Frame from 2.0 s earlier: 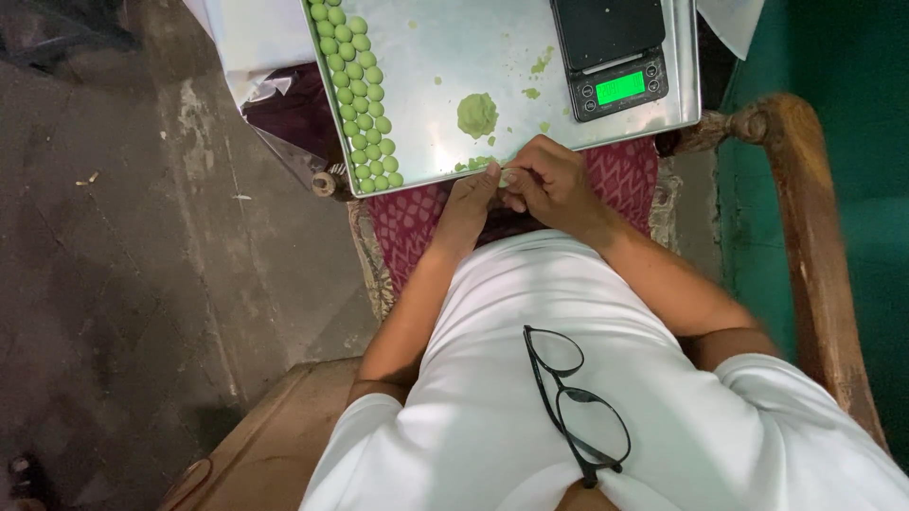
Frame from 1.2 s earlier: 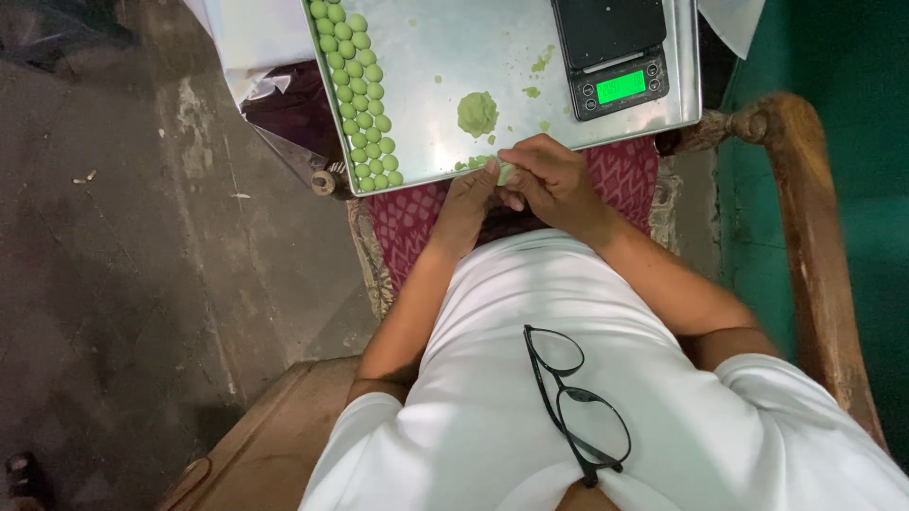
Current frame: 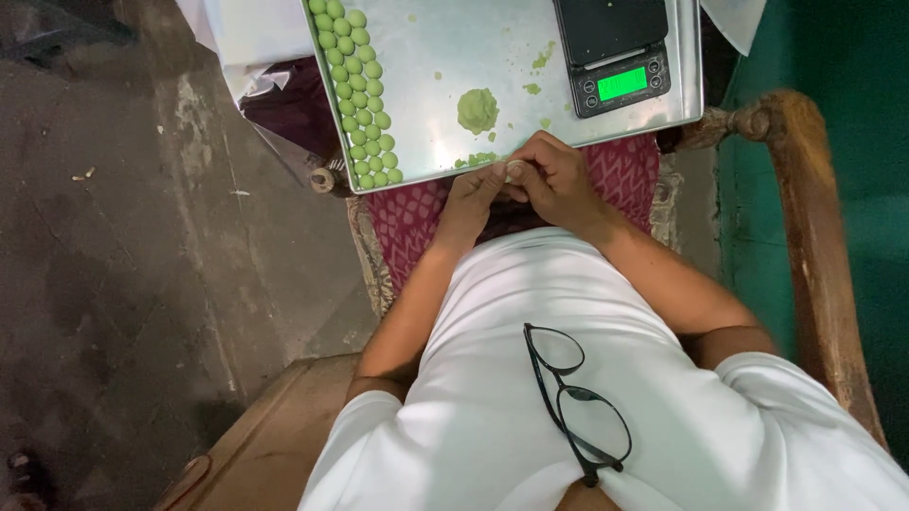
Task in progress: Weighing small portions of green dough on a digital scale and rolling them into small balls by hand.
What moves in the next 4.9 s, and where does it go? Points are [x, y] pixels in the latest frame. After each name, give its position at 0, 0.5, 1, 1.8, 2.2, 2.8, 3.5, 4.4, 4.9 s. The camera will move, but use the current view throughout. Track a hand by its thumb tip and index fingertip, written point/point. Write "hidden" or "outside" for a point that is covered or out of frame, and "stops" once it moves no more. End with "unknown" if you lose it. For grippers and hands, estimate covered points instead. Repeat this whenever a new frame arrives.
left hand: [504, 163]/[524, 169] [498, 159]/[518, 171] [498, 159]/[522, 178] [501, 168]/[516, 183] [495, 156]/[513, 173] [500, 161]/[511, 167] [502, 158]/[527, 175] [500, 167]/[525, 188] [498, 162]/[518, 193]
right hand: [515, 159]/[509, 165] [512, 162]/[512, 145] [512, 162]/[507, 154] [508, 167]/[511, 171] [500, 172]/[504, 134] [513, 159]/[503, 149] [511, 161]/[505, 153] [504, 180]/[502, 160] [499, 176]/[496, 167]

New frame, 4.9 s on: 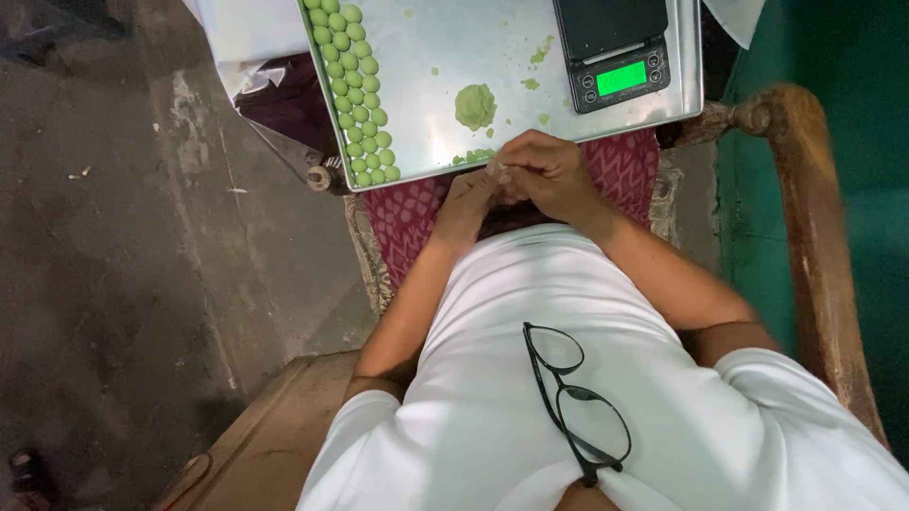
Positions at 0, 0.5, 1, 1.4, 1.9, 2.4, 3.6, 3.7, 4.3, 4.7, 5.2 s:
left hand: [496, 158]/[516, 189] [492, 145]/[516, 171] [502, 157]/[524, 180] [490, 147]/[518, 169] [492, 145]/[514, 168] [492, 150]/[512, 167] [490, 151]/[509, 166] [490, 151]/[509, 167] [495, 156]/[510, 169] [504, 158]/[524, 173] [499, 151]/[515, 177]
right hand: [498, 172]/[494, 163] [499, 169]/[495, 147] [501, 178]/[496, 160] [497, 170]/[493, 138] [505, 157]/[495, 141] [507, 156]/[503, 150] [503, 155]/[500, 148] [503, 155]/[499, 148] [496, 167]/[494, 153] [504, 173]/[506, 160] [504, 166]/[508, 151]

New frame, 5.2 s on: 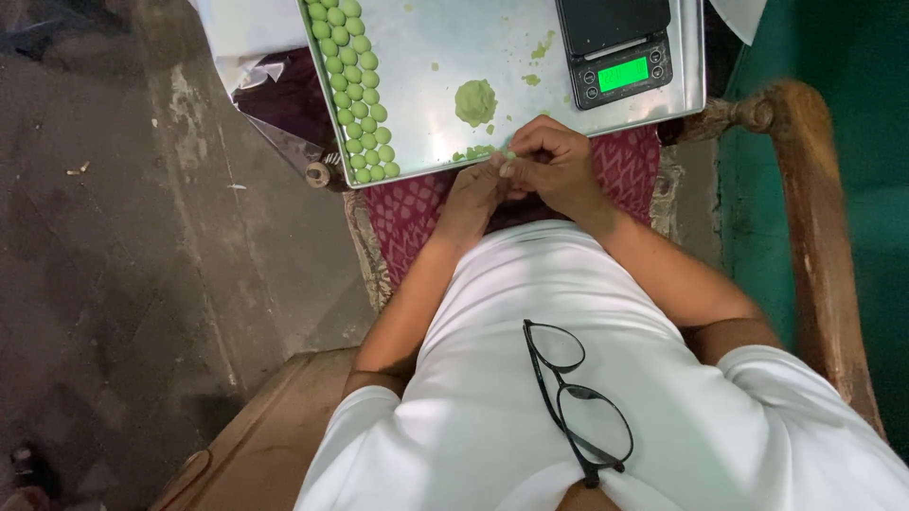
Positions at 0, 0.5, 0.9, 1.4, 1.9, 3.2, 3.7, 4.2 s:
left hand: [498, 148]/[515, 174] [498, 143]/[514, 168] [525, 173]/[519, 121] [528, 59]/[470, 14] [576, 130]/[514, 9] [540, 107]/[536, 26] [492, 74]/outside outside
right hand: [504, 163]/[508, 148] [503, 154]/[497, 135] [512, 105]/[508, 39] [487, 147]/[510, 47] [544, 179]/[522, 60] [573, 102]/[514, 49] [528, 43]/[485, 1] outside

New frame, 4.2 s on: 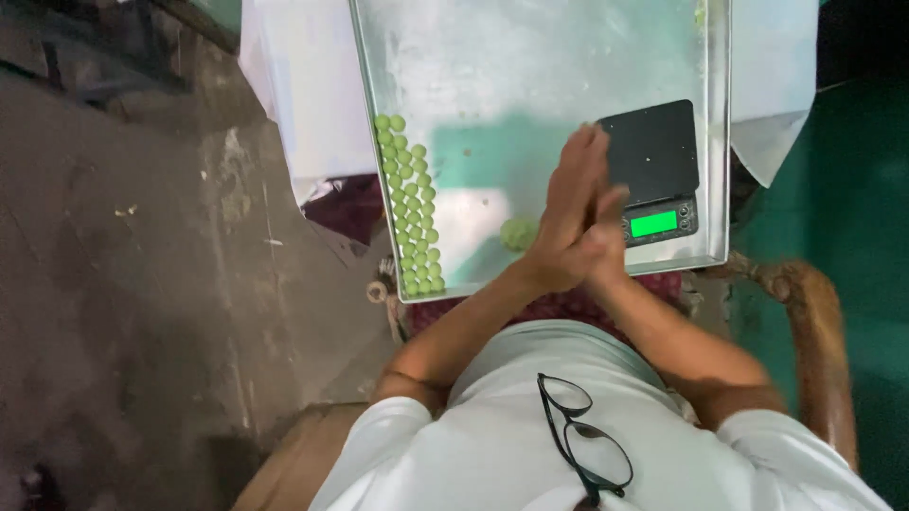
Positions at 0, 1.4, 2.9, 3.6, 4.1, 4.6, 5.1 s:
left hand: [608, 241]/[597, 137] [602, 256]/[598, 152] [573, 212]/[552, 125] [499, 246]/[496, 214] [483, 235]/[479, 207] [531, 248]/[531, 211] [533, 250]/[530, 215]
right hand: [629, 200]/[576, 158] [605, 227]/[611, 113] [572, 157]/[551, 98] [426, 109]/[416, 108] [445, 122]/[435, 118] [527, 233]/[525, 209] [534, 244]/[540, 221]

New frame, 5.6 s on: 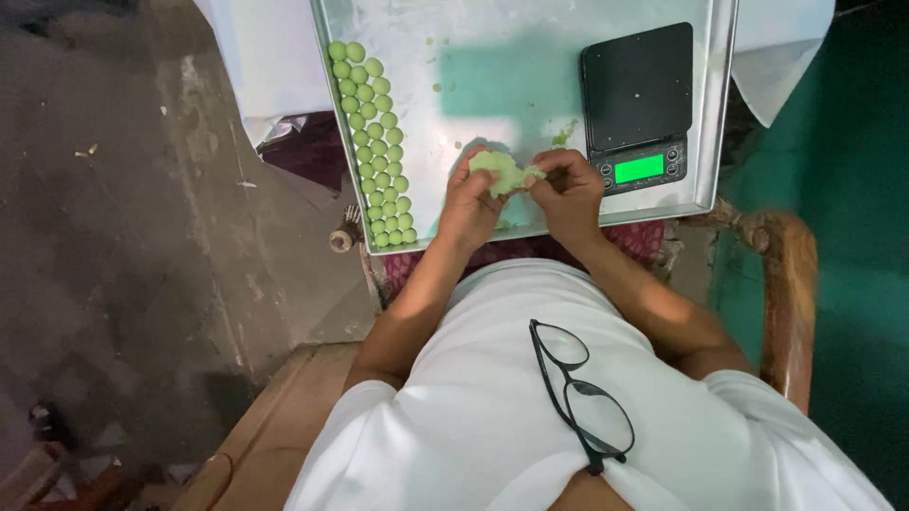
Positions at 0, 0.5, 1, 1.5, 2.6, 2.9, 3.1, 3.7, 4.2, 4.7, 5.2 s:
large green dough lump: [496, 172] [478, 156] [488, 171] [492, 178] [498, 188] [496, 189] [497, 178] [488, 167] [499, 169] stops
small green dough piece: [534, 173] [622, 102] stops
small green dough piece: hidden hidden hidden hidden hidden hidden [522, 188] [638, 101] stops
left hand: [500, 173]/[487, 150] [491, 165]/[480, 139] [500, 173]/[491, 148] [503, 184]/[497, 158] [509, 194]/[509, 169] [508, 197]/[506, 174] [502, 190]/[491, 161] [493, 181]/[490, 152] [499, 173]/[510, 149] [500, 168]/[504, 144] [505, 176]/[501, 151]
right hand: [530, 173]/[540, 168] [623, 115]/[635, 88] [507, 188]/[505, 166] [508, 188]/[508, 170] [511, 190]/[515, 177] [512, 189]/[514, 184] [521, 187]/[519, 186] [648, 97]/[652, 95] [506, 191]/[499, 191] [510, 181]/[502, 177] [507, 184]/[503, 181]

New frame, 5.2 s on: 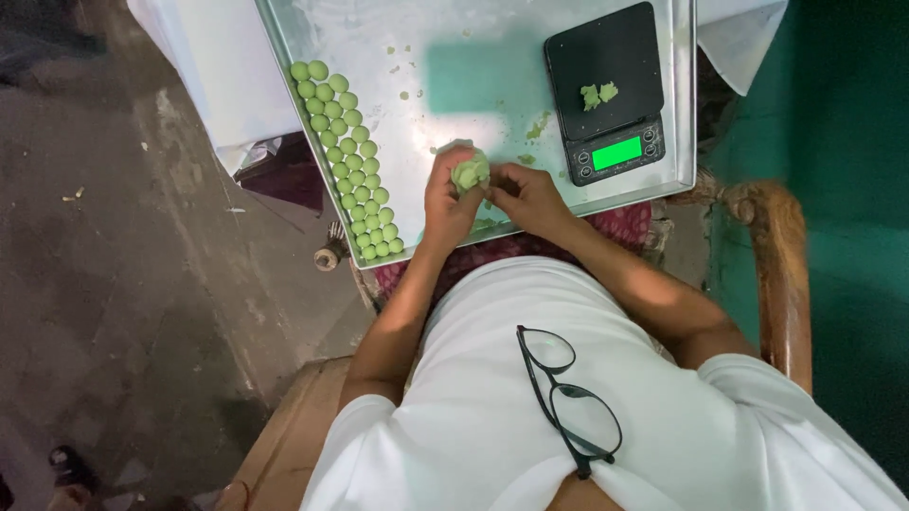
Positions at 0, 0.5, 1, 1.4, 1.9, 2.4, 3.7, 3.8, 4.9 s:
large green dough lump: [470, 173] [476, 175] [452, 159] [466, 168] [474, 166] [477, 162] hidden hidden [466, 164]
small green dough piece: [589, 97] [589, 97] [589, 97] [589, 97] [589, 97] [589, 97] [504, 169] [506, 169] [496, 172]
tiny green dough piece: hidden [500, 184] [608, 86] [609, 75] [609, 75] [609, 75] hidden hidden hidden
left hand: [482, 177]/[475, 153] [493, 182]/[474, 158] [467, 167]/[449, 143] [484, 170]/[468, 146] [487, 171]/[477, 147] [489, 169]/[478, 146] [504, 168]/[508, 148] [499, 165]/[504, 150] [493, 164]/[509, 158]
right hand: [487, 185]/[483, 182] [502, 189]/[506, 183] [615, 88]/[610, 82] [539, 150]/[533, 151] [491, 194]/[482, 187] [536, 148]/[537, 139] [512, 173]/[506, 155] [511, 175]/[508, 158] [501, 179]/[498, 163]

